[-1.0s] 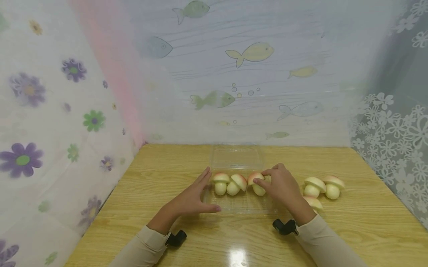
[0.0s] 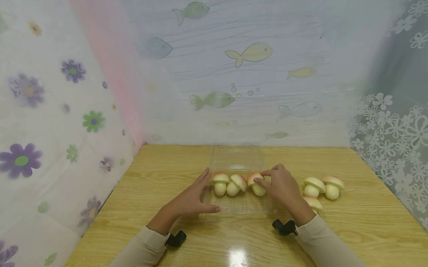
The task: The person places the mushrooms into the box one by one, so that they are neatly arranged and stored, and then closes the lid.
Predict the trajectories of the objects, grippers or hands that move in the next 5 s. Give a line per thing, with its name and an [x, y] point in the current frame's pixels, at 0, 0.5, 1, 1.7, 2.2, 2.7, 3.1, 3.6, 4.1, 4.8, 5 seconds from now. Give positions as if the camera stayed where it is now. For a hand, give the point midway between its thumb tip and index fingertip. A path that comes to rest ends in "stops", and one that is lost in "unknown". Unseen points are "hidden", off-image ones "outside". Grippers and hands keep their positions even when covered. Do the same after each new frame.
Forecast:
right hand: [256, 178] [256, 178] [257, 178] [262, 174] [269, 169] [284, 174] [292, 180] [301, 191] [306, 198] stops

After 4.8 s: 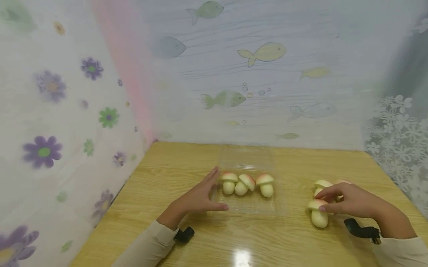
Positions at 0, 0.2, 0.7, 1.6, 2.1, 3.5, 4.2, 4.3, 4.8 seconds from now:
cream toy mushroom with pink cap: [319, 213] [319, 213] [320, 209] [307, 193] [293, 185] [256, 180] [238, 190] [237, 191] [230, 194]
right hand: [315, 202] [315, 202] [315, 199] [304, 183] [291, 178] [254, 173] [235, 183] [233, 185] [227, 190]

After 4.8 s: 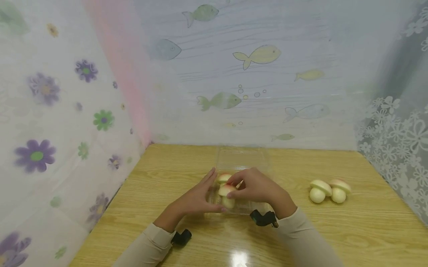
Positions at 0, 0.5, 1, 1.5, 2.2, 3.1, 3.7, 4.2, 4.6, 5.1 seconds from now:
right hand: [224, 191] [221, 194] [219, 196] [220, 197] [220, 195] [236, 182] [263, 175] [288, 170] [307, 167] [318, 169]

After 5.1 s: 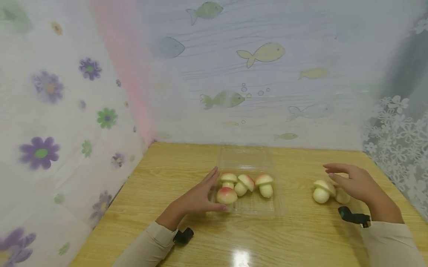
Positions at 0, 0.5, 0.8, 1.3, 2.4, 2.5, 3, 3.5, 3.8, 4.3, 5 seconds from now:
cream toy mushroom with pink cap: [323, 191] [323, 191] [323, 191] [321, 191] [317, 188] [317, 188] [318, 187] [317, 184] [317, 182] [316, 179] [307, 175]
right hand: [322, 169] [328, 174] [325, 177] [325, 180] [319, 182] [319, 183] [319, 182] [318, 178] [318, 176] [316, 174] [307, 172]

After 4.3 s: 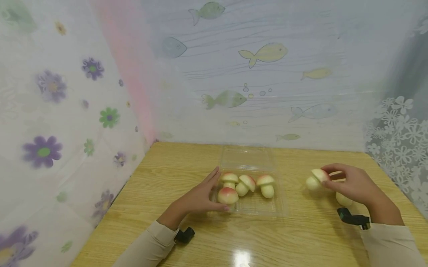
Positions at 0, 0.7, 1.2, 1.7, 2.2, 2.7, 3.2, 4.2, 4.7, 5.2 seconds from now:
cream toy mushroom with pink cap: [317, 179] [308, 175] [299, 176] [292, 177] [285, 180] [280, 183] [275, 186] [268, 191] [263, 196] [257, 199]
right hand: [318, 174] [309, 173] [300, 173] [292, 174] [286, 177] [281, 179] [276, 182] [268, 187] [263, 191] [256, 197]

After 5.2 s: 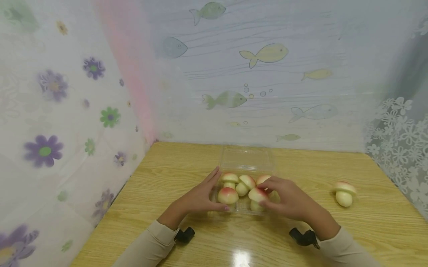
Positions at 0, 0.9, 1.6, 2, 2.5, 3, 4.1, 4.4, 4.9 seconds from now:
right hand: [256, 197] [250, 198] [249, 197] [249, 196] [249, 196] [251, 195] [263, 185] [273, 178] [289, 170]

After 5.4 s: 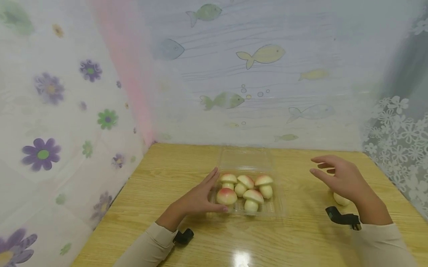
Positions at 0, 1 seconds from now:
right hand: [308, 165] [344, 177]

